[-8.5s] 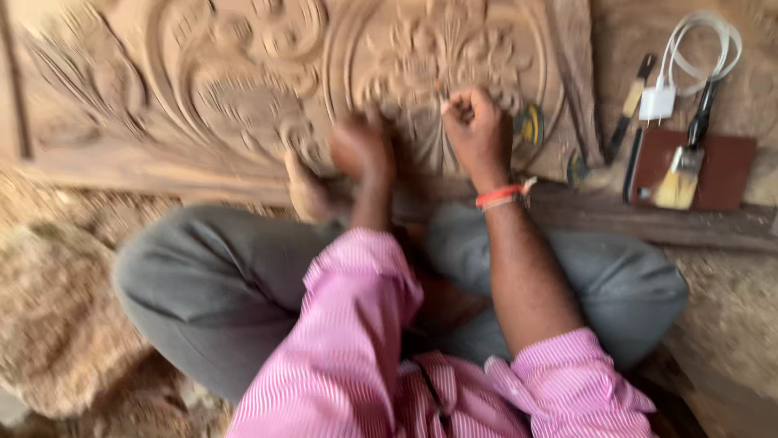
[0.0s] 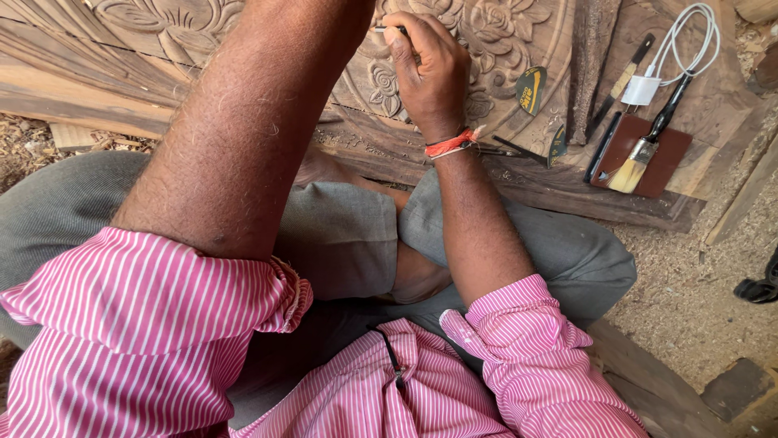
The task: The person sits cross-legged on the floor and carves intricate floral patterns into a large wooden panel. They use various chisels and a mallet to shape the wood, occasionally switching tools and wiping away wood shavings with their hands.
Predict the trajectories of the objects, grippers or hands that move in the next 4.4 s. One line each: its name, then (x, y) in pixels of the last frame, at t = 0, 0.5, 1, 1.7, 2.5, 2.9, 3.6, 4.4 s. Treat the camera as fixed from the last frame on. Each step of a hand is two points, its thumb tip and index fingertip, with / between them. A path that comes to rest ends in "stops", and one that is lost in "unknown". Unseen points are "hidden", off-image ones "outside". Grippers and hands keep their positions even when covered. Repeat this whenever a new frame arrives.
small steel carving chisel: (381, 29) (490, 39) (485, 53) stops
folded reddish-brown sandpaper: hidden (391, 30) (422, 64) (374, 56) hidden hidden (389, 6) (375, 33)
right hand: (391, 33)/(390, 19) (504, 60)/(504, 40) (399, 92)/(443, 39) (397, 87)/(375, 54) (347, 77)/(348, 34) (375, 59)/(393, 17) (405, 14)/outside (402, 55)/(379, 21)

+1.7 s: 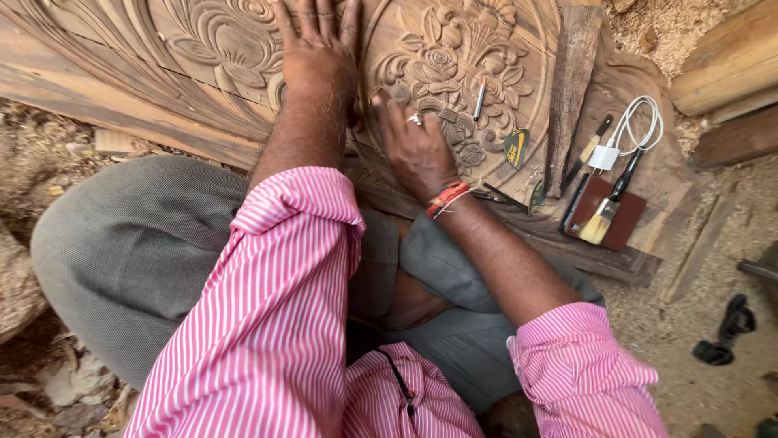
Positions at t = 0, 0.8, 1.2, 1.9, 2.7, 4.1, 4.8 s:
folded reddish-brown sandpaper: (382, 95) hidden hidden (401, 56) (385, 77) (451, 82) (372, 84)
left hand: (358, 122)/(354, 3) (363, 76)/outside (352, 84)/outside (363, 115)/outside (361, 121)/outside (455, 87)/(459, 57) (370, 67)/(356, 77)
right hand: (399, 125)/(384, 94) (355, 110)/(361, 74) (382, 98)/(402, 66) (414, 65)/(401, 50) (406, 98)/(390, 67) (453, 90)/(447, 84) (479, 152)/(475, 143)

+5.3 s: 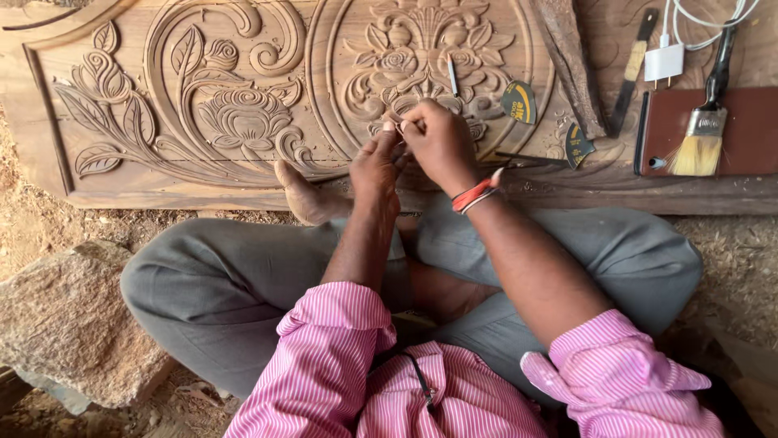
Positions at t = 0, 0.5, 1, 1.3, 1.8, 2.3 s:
folded reddish-brown sandpaper: (396, 124) (375, 135) (374, 126) (365, 125) (365, 116) (365, 107)
left hand: (385, 122)/(395, 124) (366, 125)/(365, 132) (363, 116)/(354, 128) (352, 115)/(346, 121) (343, 85)/(338, 90) (355, 92)/(340, 105)
right hand: (402, 118)/(405, 118) (411, 136)/(410, 119) (450, 88)/(449, 76) (441, 92)/(440, 81) (438, 82)/(439, 70) (435, 82)/(436, 70)

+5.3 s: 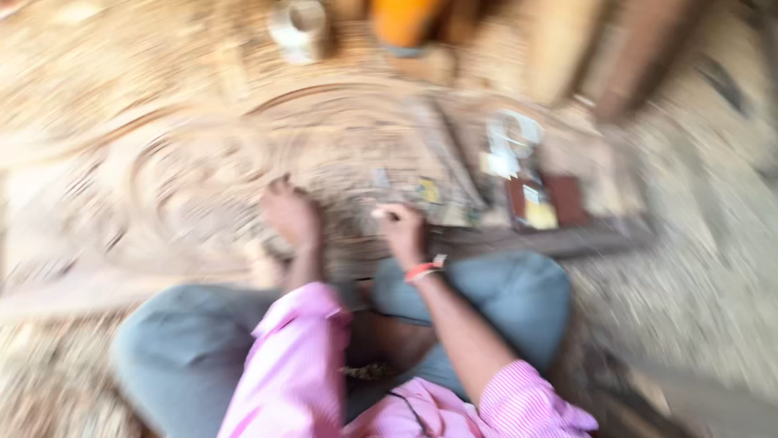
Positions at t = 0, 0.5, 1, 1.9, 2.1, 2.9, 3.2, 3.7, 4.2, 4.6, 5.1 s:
green and yellow abrasive disc piece: (428, 190) (428, 190) (428, 190) (428, 190) (428, 190) (431, 186) (434, 176) (341, 177) (348, 184) (346, 185) (337, 182)
left hand: (302, 191)/(287, 177) (280, 199)/(253, 197) (278, 192)/(256, 189) (279, 190)/(259, 186) (279, 191)/(259, 185) (280, 190)/(258, 187) (282, 192)/(258, 188) (285, 195)/(260, 192) stops
right hand: (381, 215)/(379, 215) (321, 201)/(321, 199) (317, 194)/(316, 192) (313, 192)/(312, 190) (314, 193)/(312, 191) (421, 193)/(426, 176) (422, 182)/(424, 171) (335, 190)/(331, 175) stops

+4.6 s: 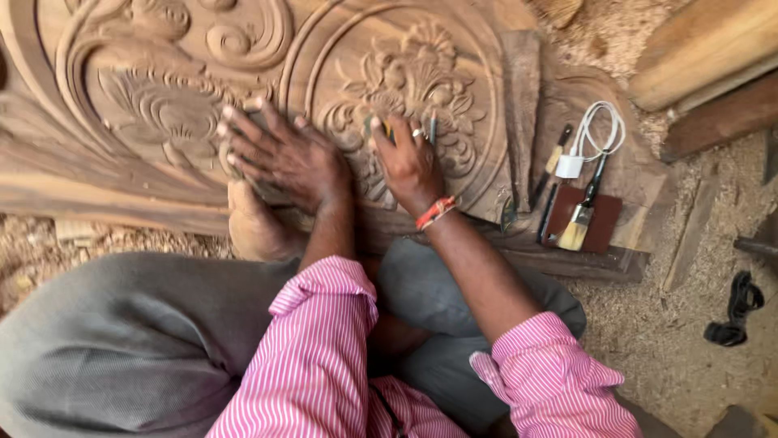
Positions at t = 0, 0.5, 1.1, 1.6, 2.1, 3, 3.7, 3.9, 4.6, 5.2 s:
green and yellow abrasive disc piece: (377, 127) (366, 115) (376, 107) (371, 123) (370, 107) (376, 127) (378, 131) (363, 108) (446, 119) (403, 109)
left hand: (293, 109)/(250, 89) (292, 112)/(250, 95) (293, 115)/(251, 96) (287, 109)/(243, 93) (291, 110)/(245, 93) (289, 106)/(240, 89) (288, 108)/(241, 90) (283, 108)/(234, 92) (284, 104)/(240, 85) (279, 109)/(233, 93)
right hand: (372, 140)/(370, 118) (374, 136)/(366, 113) (368, 137)/(368, 118) (377, 143)/(372, 123) (384, 143)/(374, 124) (388, 140)/(373, 112) (385, 140)/(373, 118) (370, 129)/(364, 107) (444, 129)/(438, 122) (406, 126)/(400, 118)

